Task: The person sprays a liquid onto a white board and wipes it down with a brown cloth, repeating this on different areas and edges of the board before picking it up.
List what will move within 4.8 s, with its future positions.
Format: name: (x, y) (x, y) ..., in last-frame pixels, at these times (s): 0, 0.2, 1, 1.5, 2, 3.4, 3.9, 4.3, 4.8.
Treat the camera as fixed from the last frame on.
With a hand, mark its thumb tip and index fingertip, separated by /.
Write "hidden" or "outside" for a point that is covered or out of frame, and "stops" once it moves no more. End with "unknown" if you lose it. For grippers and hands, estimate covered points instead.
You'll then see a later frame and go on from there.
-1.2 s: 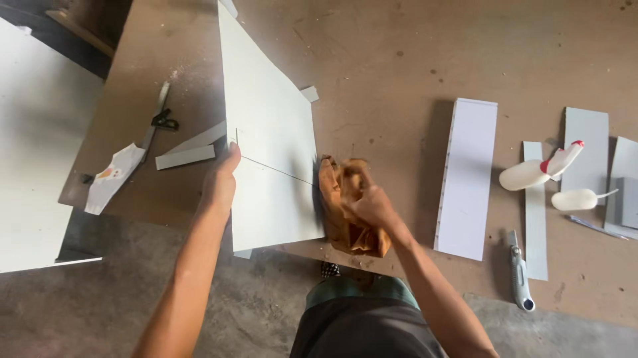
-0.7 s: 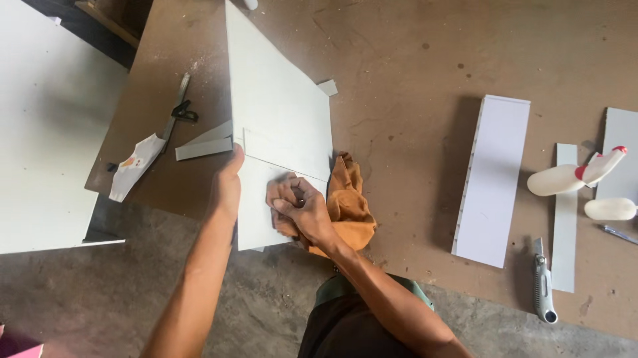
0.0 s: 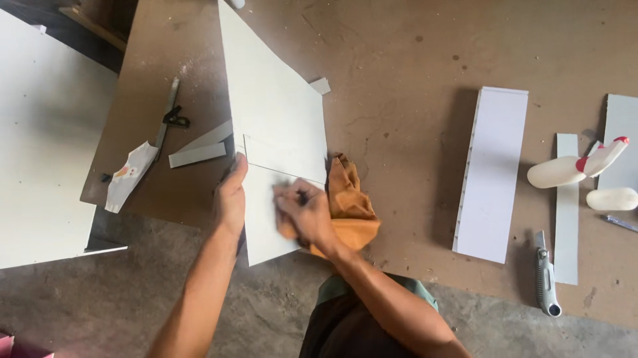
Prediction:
large white board: (277, 144) (281, 143) (295, 135) (287, 137) (267, 154) (257, 163) (306, 147) (268, 215) (208, 274)
brown cloth: (341, 211) (346, 211) (351, 206) (351, 201) (378, 214) (428, 247) stops
left hand: (239, 156)/(242, 153) (246, 158)/(249, 151) (267, 144)/(278, 141) (247, 148)/(247, 152) (235, 148)/(225, 159) (237, 249)/(241, 259) (278, 237)/(278, 232) (193, 305)/(184, 283) outside
right hand: (272, 201)/(277, 200) (292, 197)/(294, 188) (283, 170)/(289, 168) (298, 191)/(300, 186) (412, 210)/(417, 204) (393, 138)/(369, 114) (425, 102)/(394, 55) (367, 130)/(344, 124) (290, 204)/(293, 196)

